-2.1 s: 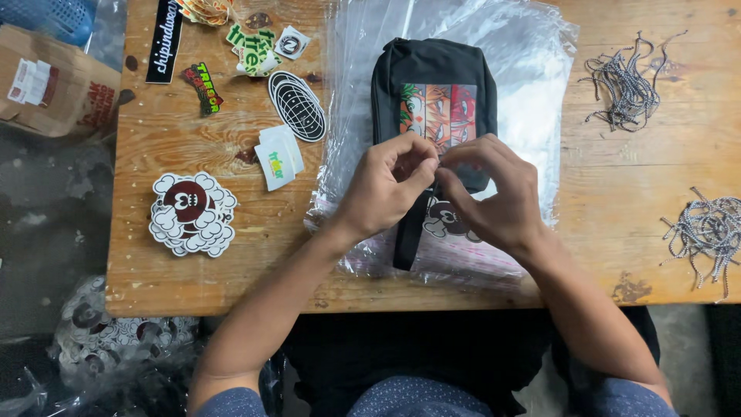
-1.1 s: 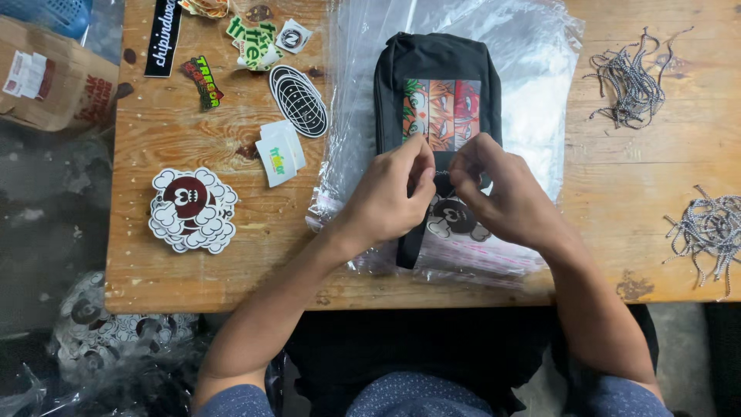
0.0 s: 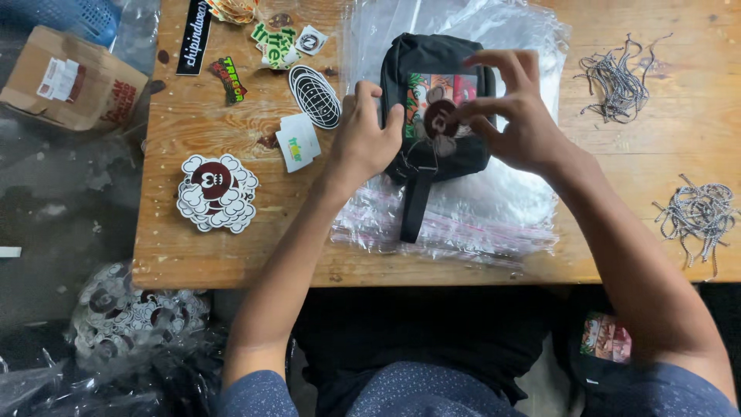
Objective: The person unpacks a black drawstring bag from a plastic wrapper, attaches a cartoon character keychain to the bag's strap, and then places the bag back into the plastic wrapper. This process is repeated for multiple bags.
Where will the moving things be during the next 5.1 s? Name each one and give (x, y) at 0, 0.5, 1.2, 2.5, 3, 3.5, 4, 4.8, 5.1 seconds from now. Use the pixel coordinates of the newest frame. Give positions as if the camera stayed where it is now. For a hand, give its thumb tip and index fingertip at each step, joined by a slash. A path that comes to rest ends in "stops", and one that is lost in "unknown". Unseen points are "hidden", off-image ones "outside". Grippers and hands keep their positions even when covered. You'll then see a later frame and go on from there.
black pouch with anime print: (438, 107) (435, 106) (555, 224) (535, 212) (491, 140) (480, 86) (484, 95) (483, 109) (483, 109)
skull and crossbones hang tag: (441, 120) (440, 111) (555, 235) (522, 221) (489, 142) (476, 85) (480, 94) (478, 118) (478, 118)
left hand: (397, 107)/(381, 98) (437, 102)/(411, 101) (416, 193)/(415, 181) (466, 173)/(479, 174) (478, 170)/(492, 163) (499, 194)/(496, 202) (389, 241)/(393, 202) (381, 254)/(369, 228) (422, 187)/(417, 168)
right hand: (465, 122)/(451, 118) (471, 113)/(492, 87) (575, 249)/(588, 236) (531, 229)/(556, 208) (508, 184)/(514, 169) (492, 130)/(494, 127) (493, 139)/(502, 150) (472, 256)/(511, 210) (556, 217)/(560, 202)

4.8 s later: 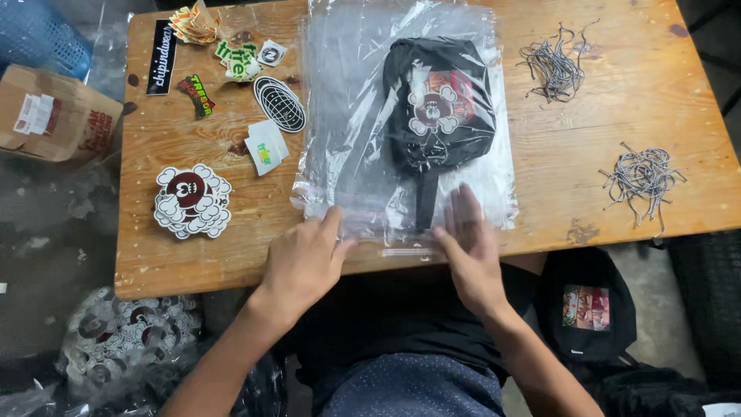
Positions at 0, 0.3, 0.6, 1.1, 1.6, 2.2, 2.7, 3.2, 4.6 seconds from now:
white sticker with green logo: (263, 153) (263, 153) (263, 153) (263, 153) (263, 153) (251, 148) (343, 187) (473, 242) (407, 72)
left hand: (349, 243)/(336, 220) (376, 174)/(371, 157) (409, 123)/(402, 84) (407, 128)/(400, 88) (341, 139)/(338, 113) (206, 181)/(221, 171) (343, 167)/(337, 145) (407, 186)/(413, 176) (418, 183)/(429, 161)
right hand: (432, 234)/(464, 189) (496, 186)/(499, 173) (423, 114)/(437, 66) (421, 120)/(435, 73) (360, 120)/(367, 79) (267, 170)/(264, 168) (348, 133)/(336, 131) (508, 257)/(484, 248) (371, 111)/(418, 69)

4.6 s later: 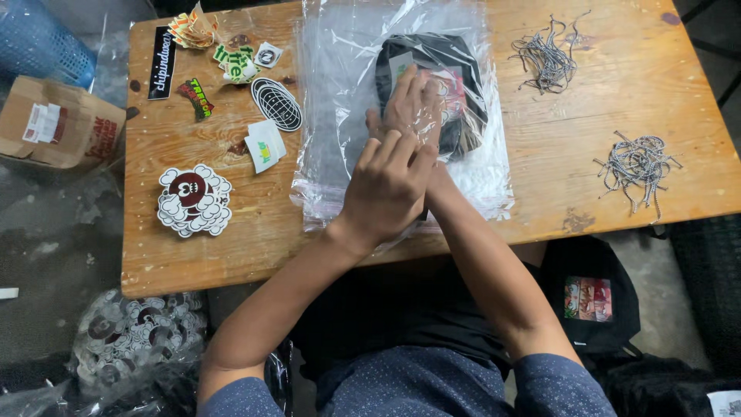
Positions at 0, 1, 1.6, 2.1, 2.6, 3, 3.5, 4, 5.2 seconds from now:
clear plastic bag: (403, 116) (406, 122) (407, 125) (403, 124) (403, 124) (407, 94) (402, 89) stops
white sticker with green logo: (403, 70) (419, 68) stops
left hand: (416, 176)/(425, 154) (388, 239)/(399, 176) (323, 260)/(347, 210) (348, 227)/(365, 199) (347, 218)/(372, 197) (339, 134)/(346, 159) (342, 131)/(333, 143) (371, 133)/(373, 118) (391, 157)/(378, 119)
right hand: (369, 109)/(414, 66) (401, 227)/(418, 171) (519, 230)/(508, 191) (508, 219)/(490, 198) (506, 203)/(469, 191) (508, 112)/(498, 133) (474, 108)/(491, 129) (472, 109)/(481, 112) (428, 178)/(439, 104)

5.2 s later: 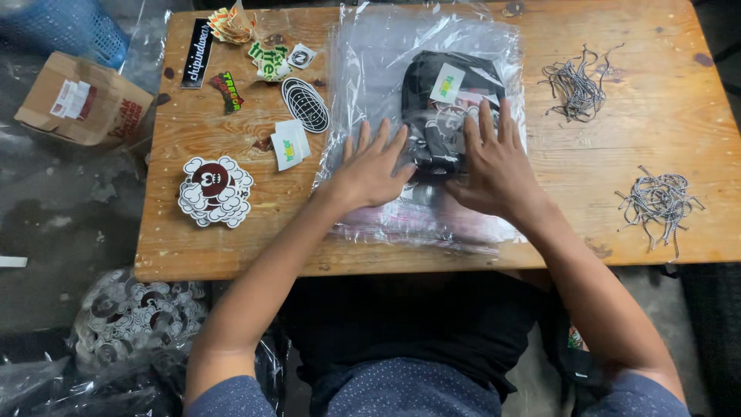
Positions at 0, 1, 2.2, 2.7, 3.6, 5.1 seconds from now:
black pouch with anime print: (453, 114) (480, 223) outside outside hidden hidden
clear plastic bag: (428, 100) (503, 201) outside outside hidden hidden
black pouch with anime print: (582, 336) (582, 336) (582, 336) (582, 336) (582, 336) (596, 187)
left hand: (414, 168)/(404, 128) (400, 201)/(397, 180) outside outside (523, 351)/(537, 342) (525, 177)/(521, 140)
right hand: (448, 192)/(466, 120) (558, 226)/(540, 215) outside outside (558, 323)/(549, 311) (695, 191)/(678, 194)

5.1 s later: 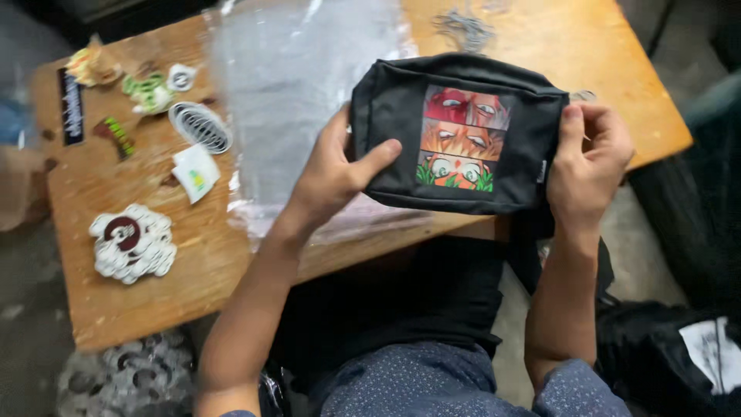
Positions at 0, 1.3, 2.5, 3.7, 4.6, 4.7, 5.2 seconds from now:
black pouch with anime print: (459, 136) (301, 104) (177, 54) (180, 61) (169, 53) (176, 53) (243, 141)
left hand: (397, 143)/(390, 105) (246, 115)/(246, 97) (225, 114)/(219, 98) (241, 122)/(235, 101) (223, 116)/(213, 101) (229, 119)/(220, 103) (250, 133)/(246, 111)
right hand: (577, 106)/(565, 113) (384, 33)/(388, 59) (315, 104)/(315, 94) (300, 112)/(308, 85) (302, 102)/(324, 113) (322, 118)/(342, 110) (326, 114)/(320, 72)

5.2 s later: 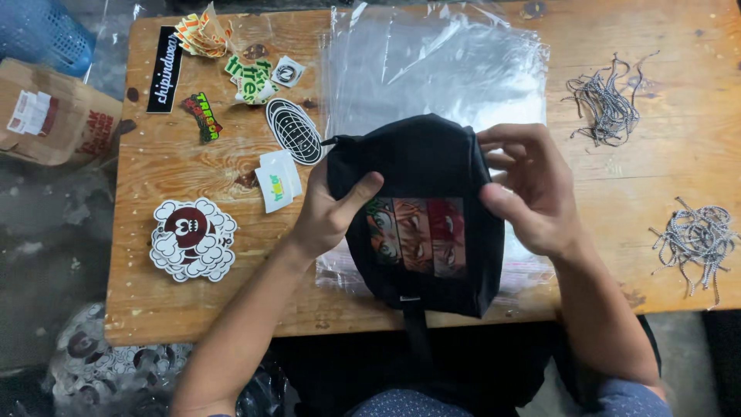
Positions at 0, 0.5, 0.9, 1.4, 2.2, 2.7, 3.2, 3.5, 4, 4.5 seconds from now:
black pouch with anime print: (417, 220) (419, 237) (416, 240) (427, 240) (420, 213) (427, 218) (440, 196) (447, 175) (416, 140) (412, 151)
left hand: (376, 175)/(378, 149) (394, 186)/(397, 170) (394, 189)/(392, 173) (396, 184)/(398, 172) (359, 159)/(370, 159) (370, 171)/(384, 165) (396, 183)/(406, 158) (401, 183)/(409, 154) (395, 182)/(383, 137) (391, 183)/(390, 146)
right hand: (482, 188)/(485, 138) (471, 181)/(462, 178) (450, 185)/(444, 173) (491, 159)/(493, 151) (529, 107)/(512, 123) (497, 131)/(497, 112) (494, 128)/(492, 127) (514, 108)/(500, 132) (472, 138)/(521, 78) (420, 209)/(453, 104)

